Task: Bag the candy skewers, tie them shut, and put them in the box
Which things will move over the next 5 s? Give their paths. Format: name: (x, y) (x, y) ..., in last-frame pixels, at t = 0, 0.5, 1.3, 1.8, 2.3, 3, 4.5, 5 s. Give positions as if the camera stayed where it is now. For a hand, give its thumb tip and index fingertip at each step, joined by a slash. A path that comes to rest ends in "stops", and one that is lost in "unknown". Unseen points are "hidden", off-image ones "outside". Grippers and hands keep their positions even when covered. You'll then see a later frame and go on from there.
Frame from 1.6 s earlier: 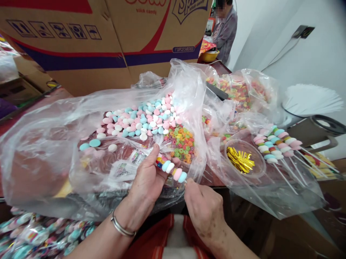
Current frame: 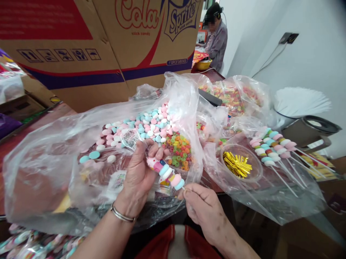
clear printed candy wrapper bag: (152, 161) (157, 159) (159, 162) (158, 158) (156, 161) (155, 158) (159, 158) (161, 161)
left hand: (141, 138)/(151, 144) (148, 138)/(159, 144) (155, 143)/(162, 150) (155, 142)/(158, 148) (155, 140)/(157, 146) (145, 144)/(161, 147) (149, 140)/(161, 146) (157, 141)/(161, 152)
right hand: (184, 191)/(182, 203) (183, 190)/(180, 200) (180, 191)/(181, 205) (189, 190)/(183, 195) (188, 196)/(182, 205) (184, 192)/(183, 201) (183, 187)/(182, 200) (185, 189)/(185, 199)

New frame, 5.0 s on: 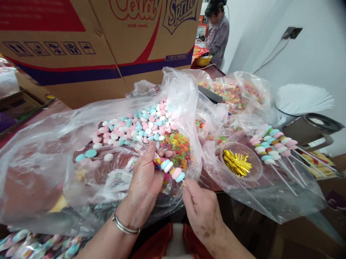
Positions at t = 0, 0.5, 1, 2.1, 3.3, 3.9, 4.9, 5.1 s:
pastel marshmallow candy skewer: (172, 170) (170, 174) (166, 171) (147, 171) (155, 170) (151, 179) (155, 176) (155, 177)
clear printed candy wrapper bag: (158, 160) (154, 159) (151, 159) (130, 161) (136, 157) (133, 165) (139, 162) (143, 161)
left hand: (154, 139)/(158, 151) (134, 139)/(151, 141) (150, 140)/(153, 151) (127, 152)/(139, 157) (120, 140)/(134, 143) (112, 139)/(126, 142) (129, 142)/(145, 147) (134, 145)/(146, 150)
right hand: (184, 189)/(184, 199) (182, 190)/(182, 201) (181, 190)/(176, 198) (159, 185)/(161, 198) (169, 183)/(170, 196) (167, 192)/(167, 208) (168, 185)/(167, 198) (167, 188)/(163, 202)

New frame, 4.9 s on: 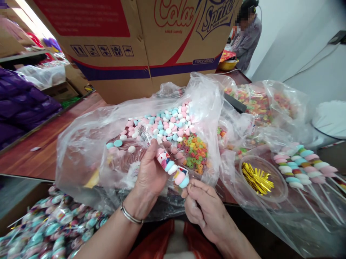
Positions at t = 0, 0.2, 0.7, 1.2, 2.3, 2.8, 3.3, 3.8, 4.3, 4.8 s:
pastel marshmallow candy skewer: (177, 173) (176, 174) (173, 192) (179, 195) (177, 196) (176, 196) (163, 192) (163, 172) (166, 170) (168, 170)
clear printed candy wrapper bag: (164, 158) (166, 158) (173, 168) (179, 170) (179, 173) (178, 173) (167, 171) (156, 161) (158, 158) (162, 159)
left hand: (157, 139)/(170, 145) (160, 141)/(171, 148) (171, 154)/(179, 165) (181, 157)/(189, 176) (180, 160)/(184, 170) (178, 162)/(182, 172) (170, 160)/(167, 167) (151, 138)/(153, 143) (146, 137)/(155, 140) (151, 136)/(159, 141)
right hand: (188, 184)/(185, 196) (185, 187)/(180, 199) (187, 205)/(190, 212) (189, 180)/(186, 182) (187, 183)/(186, 191) (186, 184)/(184, 193) (180, 206)/(182, 213) (186, 198)/(179, 186) (184, 193)/(180, 208) (182, 196)/(182, 207)

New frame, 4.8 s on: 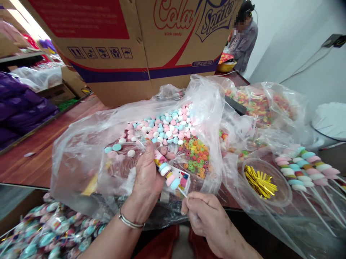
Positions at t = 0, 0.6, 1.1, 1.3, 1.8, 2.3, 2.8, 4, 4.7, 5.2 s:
pastel marshmallow candy skewer: (169, 176) (174, 177) (172, 173) (170, 176) (173, 173) (176, 172) (172, 175) (177, 170) (173, 173) (172, 180)
clear printed candy wrapper bag: (163, 164) (165, 165) (165, 164) (160, 165) (166, 167) (164, 165) (166, 167) (172, 167) (166, 165) (162, 168)
left hand: (151, 141)/(160, 146) (157, 148)/(166, 151) (160, 145)/(168, 149) (144, 140)/(150, 143) (159, 143)/(159, 149) (154, 143)/(158, 147) (154, 145)/(158, 151) (164, 145)/(168, 151) (153, 144)/(159, 147) (148, 143)/(154, 148)
right hand: (185, 202)/(185, 214) (196, 205)/(189, 196) (192, 200)/(182, 196) (196, 202)/(187, 193) (191, 197)/(183, 202) (199, 191)/(195, 205) (194, 202)/(187, 195) (193, 190)/(191, 199) (190, 199)/(185, 207) (193, 209)/(184, 199)

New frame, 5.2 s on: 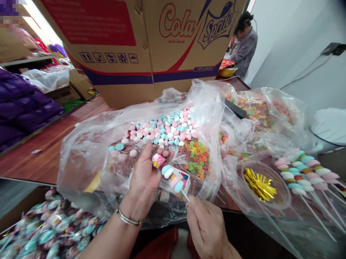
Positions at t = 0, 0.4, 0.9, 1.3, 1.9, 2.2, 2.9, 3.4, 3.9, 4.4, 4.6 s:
pastel marshmallow candy skewer: (172, 178) (172, 178) (173, 175) (173, 173) (171, 165) (171, 167) (169, 166) (168, 168) (170, 164) (167, 168) (169, 168)
clear printed candy wrapper bag: (164, 168) (164, 167) (165, 169) (166, 168) (170, 163) (168, 166) (168, 165) (167, 168) (169, 163) (166, 166) (168, 168)
left hand: (151, 143)/(157, 147) (153, 143)/(158, 149) (154, 144)/(159, 150) (156, 146)/(161, 152) (174, 156)/(181, 165) (152, 139)/(160, 145) (166, 144)/(169, 148) (155, 142)/(160, 146) (162, 144)/(166, 149) (158, 143)/(161, 149) (161, 145)/(163, 151)
right hand: (192, 208)/(184, 197) (192, 207)/(185, 195) (194, 195)/(188, 188) (189, 192)/(183, 195) (188, 187)/(180, 183) (190, 187)/(184, 191) (187, 185)/(182, 194) (189, 190)/(183, 190) (185, 185)/(182, 194) (188, 189)/(181, 190) (188, 189)/(182, 188)

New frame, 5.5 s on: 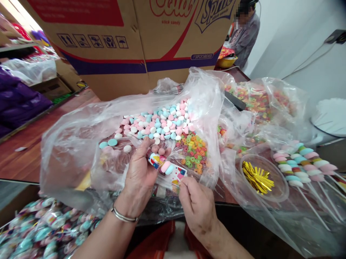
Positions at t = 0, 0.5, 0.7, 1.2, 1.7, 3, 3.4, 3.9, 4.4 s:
pastel marshmallow candy skewer: (163, 163) (160, 158) (162, 157) (158, 161) (162, 163) (167, 166) (168, 167) (171, 163) (171, 161)
clear printed candy wrapper bag: (162, 163) (163, 160) (163, 158) (161, 163) (164, 165) (167, 165) (167, 166) (170, 162) (170, 159)
left hand: (149, 138)/(152, 145) (164, 143)/(165, 151) (169, 147)/(171, 154) (159, 139)/(158, 145) (154, 136)/(161, 142) (166, 148)/(170, 150) (167, 149)/(171, 152) (172, 153)/(171, 152) (183, 167)/(171, 155)
right hand: (184, 184)/(178, 190) (180, 177)/(175, 186) (180, 173)/(176, 181) (178, 176)/(177, 190) (180, 178)/(179, 191) (182, 175)/(176, 175) (180, 174)/(177, 181) (185, 170)/(183, 180) (185, 172)/(183, 182)

